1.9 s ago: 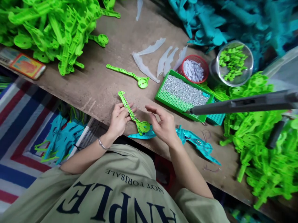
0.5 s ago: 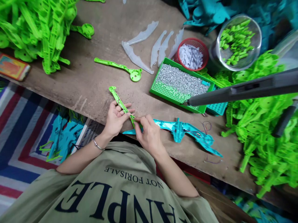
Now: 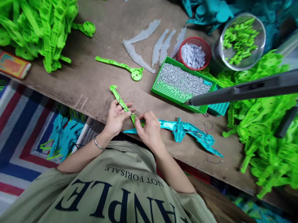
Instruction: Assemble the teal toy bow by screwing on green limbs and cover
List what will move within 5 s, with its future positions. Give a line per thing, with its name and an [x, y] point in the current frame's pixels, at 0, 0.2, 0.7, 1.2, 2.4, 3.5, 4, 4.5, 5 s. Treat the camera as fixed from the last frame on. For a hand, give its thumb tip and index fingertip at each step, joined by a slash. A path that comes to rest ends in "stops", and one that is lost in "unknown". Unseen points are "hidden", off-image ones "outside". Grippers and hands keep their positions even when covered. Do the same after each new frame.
teal toy bow body: [179, 129] [179, 129] [179, 129] [179, 129] [183, 129] [184, 127] [187, 128] [187, 127] [180, 125]
left hand: [132, 112]/[122, 101] [133, 113]/[122, 101] [134, 115]/[121, 101] [134, 115]/[121, 100] [146, 132]/[150, 118] [145, 130]/[152, 122] [145, 130]/[152, 122] [145, 131]/[153, 122] [139, 60]/[142, 64]
right hand: [138, 118]/[137, 121] [138, 117]/[138, 121] [140, 118]/[138, 120] [140, 125]/[135, 124] [153, 119]/[151, 121] [160, 122]/[153, 123] [171, 123]/[163, 123] stops

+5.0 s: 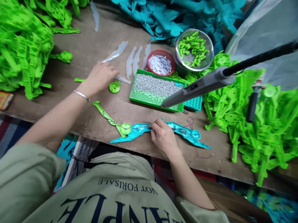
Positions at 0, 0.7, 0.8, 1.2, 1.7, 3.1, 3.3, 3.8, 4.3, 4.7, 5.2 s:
green limb half with ribbed inner side: [110, 120] [110, 120] [110, 120] [109, 120] [109, 119] [102, 123] [102, 123] hidden hidden hidden hidden
green limb cover with round disc end: [100, 83] [100, 83] [100, 83] [100, 83] [100, 83] [90, 80] [113, 111] [107, 115] [107, 116] stops
translucent white plastic blade: [114, 75] [90, 109] [100, 120] [106, 122] [109, 123] [106, 122] [106, 122] [106, 122] [106, 122] [106, 122] [107, 124]
left hand: [113, 76]/[117, 78] [95, 109]/[92, 102] [100, 118]/[95, 110] [108, 122]/[94, 107] [108, 123]/[97, 104] [81, 85]/[85, 79] [91, 107]/[97, 107] [86, 99]/[89, 94] [91, 102]/[94, 97] [97, 105]/[97, 98] [98, 106]/[97, 98]
right hand: [153, 127]/[148, 128] [152, 127]/[148, 128] [152, 127]/[148, 128] [153, 127]/[148, 128] [153, 127]/[148, 128] [153, 124]/[150, 122] [131, 127]/[124, 116] [112, 126]/[109, 118] [111, 124]/[108, 120] [111, 122]/[110, 119] [104, 119]/[102, 108]

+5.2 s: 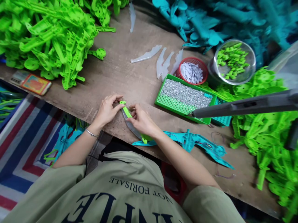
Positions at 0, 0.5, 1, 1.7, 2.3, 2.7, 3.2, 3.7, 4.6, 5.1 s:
green limb cover with round disc end: [130, 118] [135, 121] [140, 121] [144, 119] [145, 118] [145, 118] [143, 120] [145, 114] [150, 115] [145, 113]
translucent white plastic blade: [130, 125] [134, 126] [137, 123] [139, 118] [140, 118] [140, 120] [139, 123] [140, 114] [145, 112] [140, 111]
left hand: [123, 105]/[123, 97] [130, 106]/[125, 102] [156, 137]/[150, 133] [161, 135]/[154, 129] [163, 139]/[154, 128] [155, 123]/[147, 121] [144, 97]/[135, 99] [158, 124]/[150, 119] [156, 132]/[150, 124] [155, 130]/[147, 123]
right hand: [127, 119]/[127, 108] [125, 119]/[127, 118] [129, 115]/[131, 116] [158, 139]/[155, 132] [159, 136]/[155, 131] [158, 137]/[155, 132] [155, 137]/[153, 133] [158, 132]/[152, 127] [161, 135]/[151, 129] [161, 133]/[152, 126]

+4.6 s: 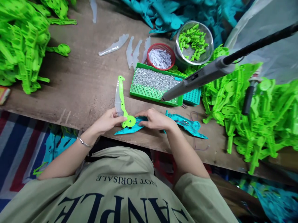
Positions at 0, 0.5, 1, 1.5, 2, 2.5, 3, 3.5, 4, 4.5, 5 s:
green limb cover with round disc end: [123, 105] [117, 104] [119, 105] [119, 106] [119, 108] [116, 106] [113, 107] [112, 107] [115, 109] stops
translucent white plastic blade: [118, 103] [112, 103] [114, 103] [114, 106] [114, 108] [112, 105] [108, 105] [107, 104] [110, 108] stops
teal toy bow body: [166, 120] [166, 118] [167, 119] [173, 121] [173, 119] [179, 117] [177, 116] [171, 116] [162, 117] stops
left hand: [131, 120]/[127, 114] [128, 119]/[123, 114] [127, 119]/[124, 114] [126, 121]/[122, 116] [122, 119]/[121, 116] [116, 113]/[117, 112] [111, 111]/[115, 111] [112, 112]/[115, 112] [122, 119]/[120, 115] [120, 118]/[119, 114] [121, 121]/[119, 113]
right hand: [139, 123]/[130, 119] [139, 121]/[131, 116] [140, 122]/[130, 118] [142, 124]/[136, 123] [140, 123]/[135, 123] [132, 122]/[128, 121] [136, 122]/[131, 123] [140, 122]/[136, 123] [136, 121]/[127, 120] [119, 127]/[120, 115] [120, 127]/[121, 116]

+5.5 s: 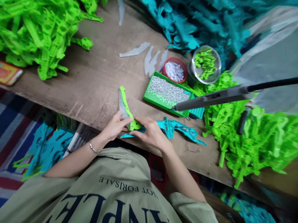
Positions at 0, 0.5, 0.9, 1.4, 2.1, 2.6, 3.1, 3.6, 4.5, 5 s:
thin metal screwdriver: hidden [195, 116] [192, 117] [215, 128] [148, 135] [140, 132] [140, 131] [142, 132] [140, 132] [148, 123]
right hand: [129, 132]/[129, 116] [200, 114]/[193, 111] [189, 117]/[187, 115] [218, 136]/[215, 136] [155, 142]/[149, 139] [141, 136]/[138, 132] [144, 131]/[141, 133] [146, 136]/[142, 131] [141, 136]/[137, 132] [142, 130]/[139, 130]

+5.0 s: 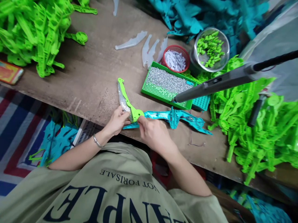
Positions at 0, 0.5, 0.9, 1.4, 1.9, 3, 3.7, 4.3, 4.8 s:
translucent white plastic blade: [123, 101] [122, 101] [123, 101] [123, 103] [123, 102] [123, 103] [123, 104] [124, 106] [127, 106]
thin metal screwdriver: [146, 115] [156, 102] [141, 97] hidden hidden hidden hidden hidden hidden
left hand: [135, 112]/[130, 109] [134, 112]/[131, 109] [134, 113]/[131, 108] [133, 113]/[129, 110] [132, 114]/[130, 111] [134, 113]/[131, 109] [134, 114]/[131, 109] [136, 115]/[130, 109] [139, 120]/[133, 112]
right hand: [140, 123]/[138, 124] [162, 106]/[159, 108] [136, 112]/[136, 103] [135, 120]/[133, 107] [136, 116]/[133, 114] [139, 120]/[136, 104] [141, 118]/[138, 105] [140, 116]/[143, 107] [141, 117]/[147, 109]

